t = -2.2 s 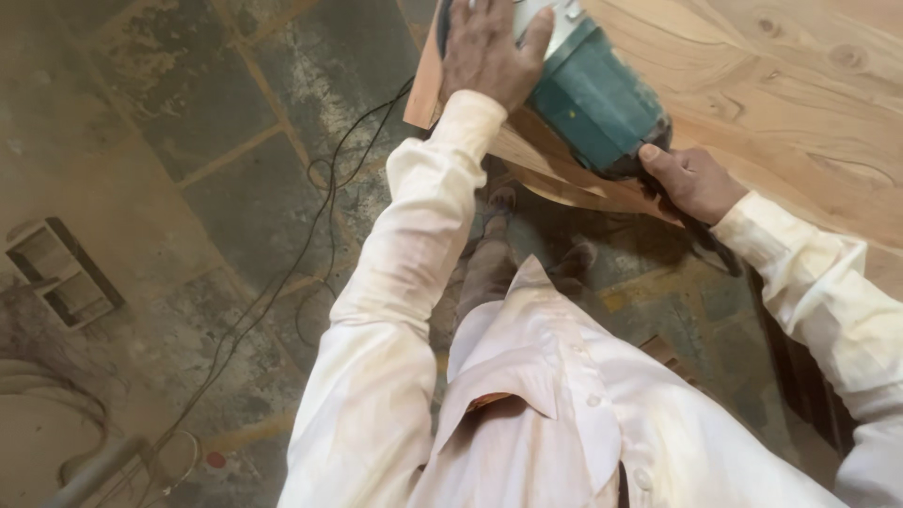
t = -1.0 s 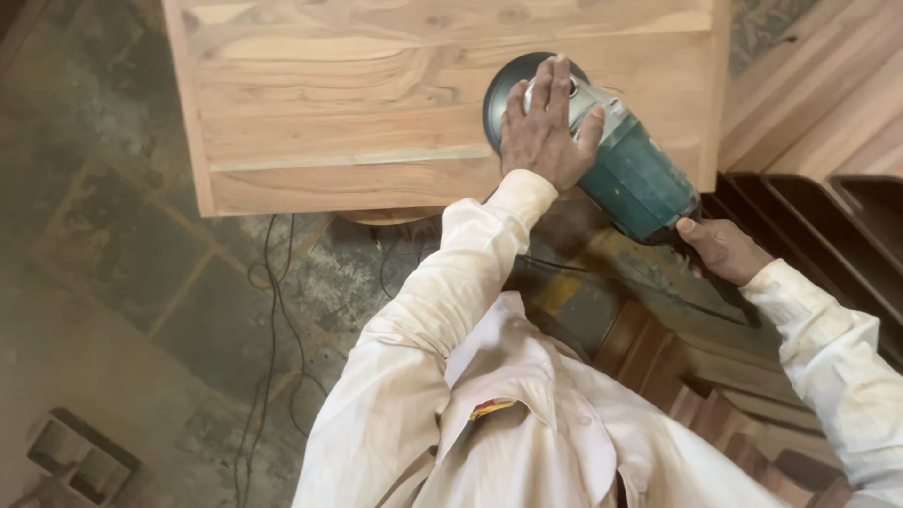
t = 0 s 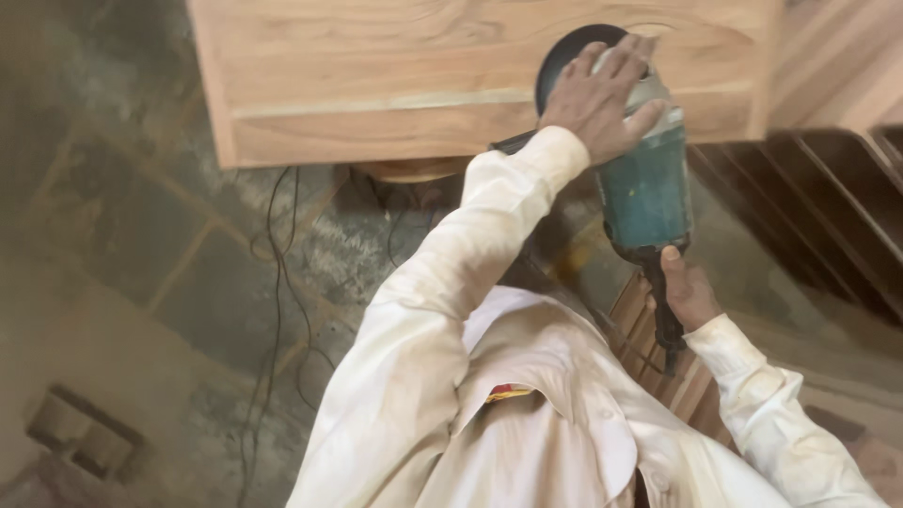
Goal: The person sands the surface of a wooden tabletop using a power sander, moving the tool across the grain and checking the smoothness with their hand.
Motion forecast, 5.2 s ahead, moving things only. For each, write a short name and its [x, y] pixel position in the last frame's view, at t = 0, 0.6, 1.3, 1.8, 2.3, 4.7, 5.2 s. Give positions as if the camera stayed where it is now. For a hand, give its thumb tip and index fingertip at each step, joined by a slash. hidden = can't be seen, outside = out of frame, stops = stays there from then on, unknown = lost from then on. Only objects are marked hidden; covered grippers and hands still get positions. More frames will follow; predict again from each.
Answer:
large teal and silver disc sander: [639, 169] [338, 122] [534, 137] [695, 159] [730, 189] [673, 35] [665, 167]
left hand: [656, 110]/[648, 37] [283, 89]/[239, 60] [484, 98]/[434, 45] [683, 104]/[657, 37] [761, 127]/[763, 56] unknown
right hand: [675, 249]/[649, 274] [427, 167]/[467, 194] [609, 186]/[625, 214] [742, 221]/[728, 253] [753, 266]/[709, 286] [613, 112]/[565, 139] [584, 193]/[555, 195]

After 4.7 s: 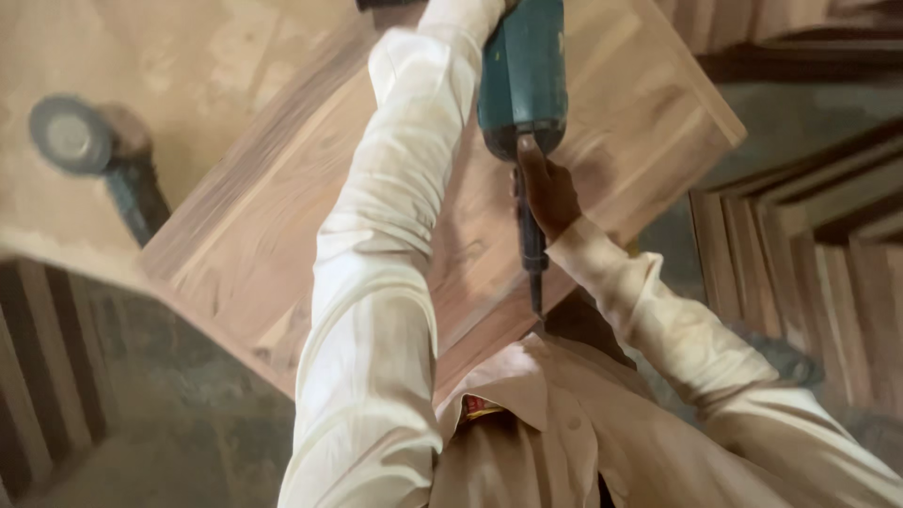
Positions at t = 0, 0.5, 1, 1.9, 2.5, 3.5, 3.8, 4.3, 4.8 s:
large teal and silver disc sander: [522, 59] [608, 135] [618, 200] outside [611, 110] [407, 129] [464, 205] [602, 217] [637, 183]
right hand: [525, 141]/[511, 181] [556, 210]/[539, 225] [540, 256]/[508, 262] [437, 59]/[442, 96] [527, 185]/[511, 192] [446, 209]/[458, 217] [527, 254]/[526, 242] [671, 267]/[666, 264] [711, 230]/[717, 244]

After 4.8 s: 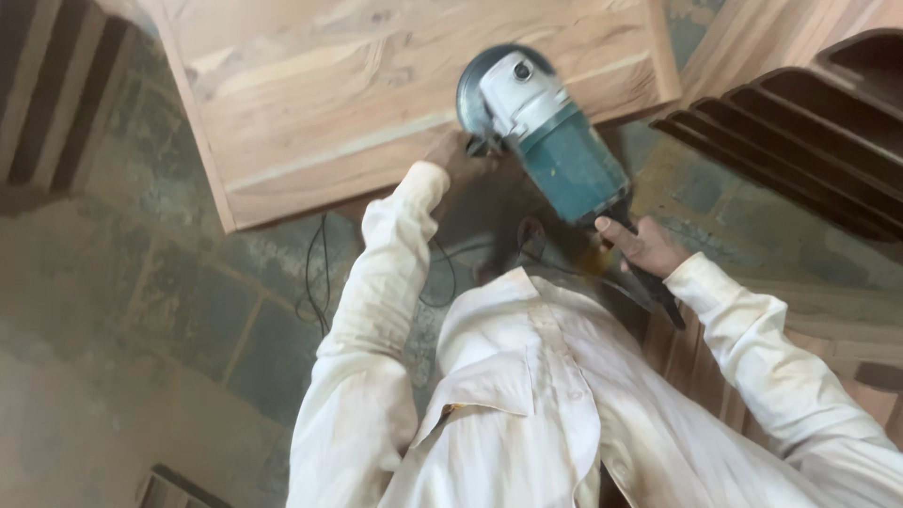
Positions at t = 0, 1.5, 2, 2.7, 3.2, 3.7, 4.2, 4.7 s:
large teal and silver disc sander: [559, 147] [395, 243] [427, 245] [569, 228] [637, 202] [594, 201] [454, 220] [452, 226]
left hand: [494, 166]/[485, 154] [346, 276]/[340, 261] [364, 255]/[362, 247] [505, 214]/[505, 196] [573, 167]/[578, 163] [523, 172]/[527, 165] [401, 226]/[391, 216] [400, 234]/[391, 224]
right hand: [601, 225]/[607, 247] [437, 322]/[478, 306] [454, 319]/[483, 311] [575, 305]/[585, 303] [629, 272]/[627, 288] [591, 277]/[598, 297] [481, 292]/[506, 291] [480, 302]/[500, 296]

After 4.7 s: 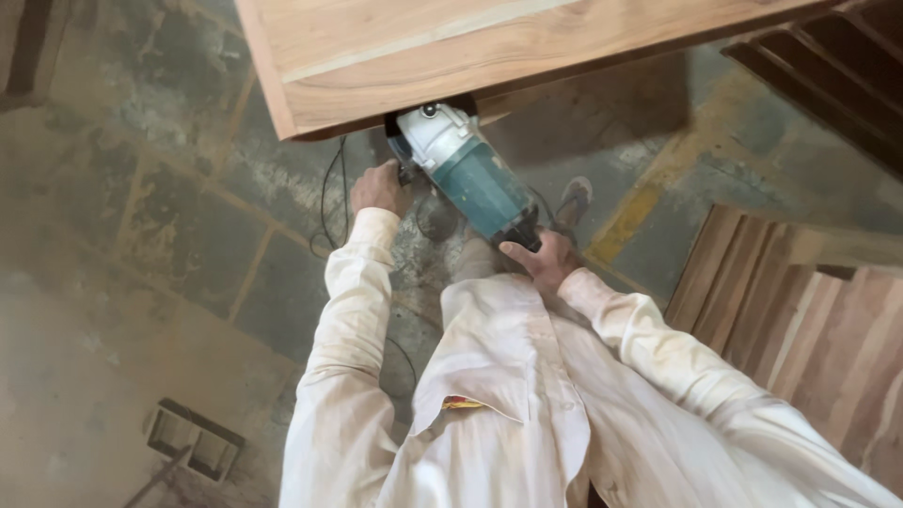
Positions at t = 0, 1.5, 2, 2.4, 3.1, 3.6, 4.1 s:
large teal and silver disc sander: [467, 172] [620, 138] [543, 135] [467, 153] [464, 155] [621, 140] [676, 116]
left hand: [411, 185]/[400, 174] [547, 126]/[545, 112] [480, 138]/[466, 128] [402, 163]/[395, 154] [409, 175]/[398, 166] [551, 138]/[548, 130] [601, 95]/[602, 88]
right hand: [504, 249]/[521, 244] [631, 213]/[637, 227] [564, 210]/[577, 215] [498, 223]/[517, 218] [507, 228]/[527, 220] [640, 218]/[651, 230] [676, 196]/[674, 208]

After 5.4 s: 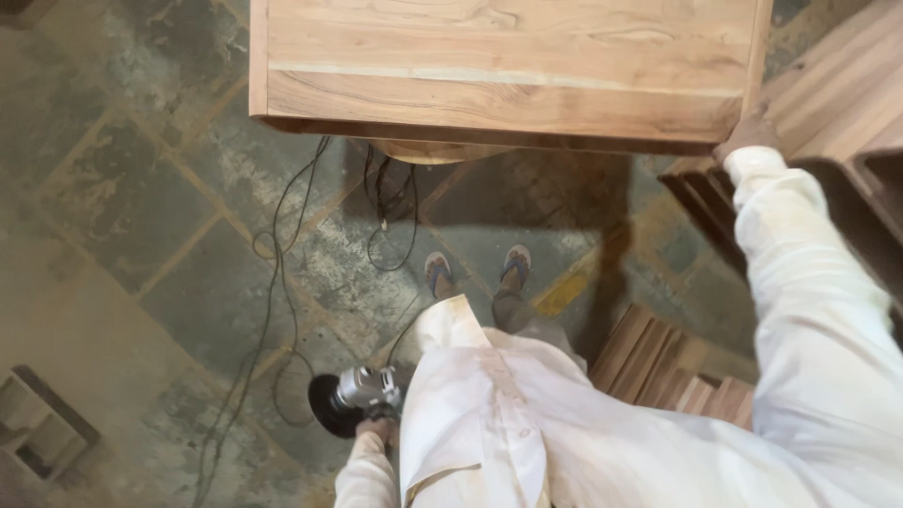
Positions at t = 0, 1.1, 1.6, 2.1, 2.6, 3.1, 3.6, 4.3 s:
large teal and silver disc sander: [370, 392] [372, 338] [370, 356] [369, 343] [375, 286] [431, 228] [432, 247] [434, 217]
light wooden tabletop: [505, 59] [588, 65] [539, 64] [466, 19] [515, 64] [473, 111] stops
left hand: [400, 404]/[395, 413] [400, 367]/[379, 365] [411, 363]/[398, 369] [401, 359]/[395, 367] [387, 317]/[383, 319] [383, 295]/[381, 292] [382, 274]/[378, 268] [372, 223]/[372, 213]
right hand: [721, 145]/[773, 95] [629, 173]/[655, 161] [668, 198]/[708, 207] [549, 142]/[550, 161] [571, 125]/[560, 143] [507, 296]/[501, 274] [486, 309]/[509, 298] [460, 288]/[488, 304]

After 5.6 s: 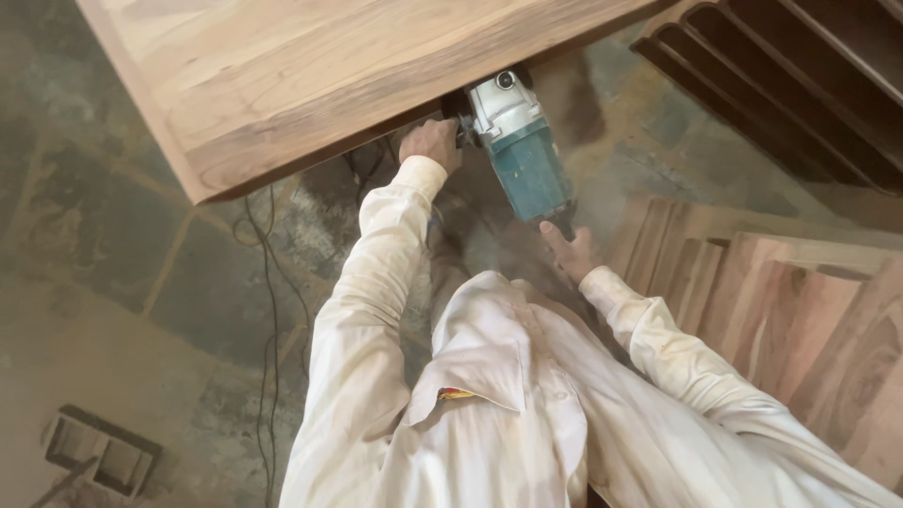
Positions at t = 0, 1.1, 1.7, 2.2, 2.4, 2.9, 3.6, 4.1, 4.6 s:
large teal and silver disc sander: [521, 152] [523, 124] [412, 158] [350, 178] [345, 179] [407, 160] [577, 132] [539, 136] [359, 177]
left hand: [452, 145]/[452, 136] [452, 96]/[458, 92] [350, 148]/[346, 138] [293, 170]/[288, 170] [289, 177]/[283, 172] [348, 149]/[343, 140] [511, 96]/[512, 94] [475, 120]/[474, 111] [310, 197]/[302, 188]
right hand: [543, 225]/[549, 244] [534, 204]/[535, 227] [430, 239]/[449, 265] [375, 256]/[400, 267] [369, 260]/[399, 271] [420, 242]/[436, 257] [580, 211]/[571, 228] [553, 213]/[551, 231] [407, 237]/[437, 247]

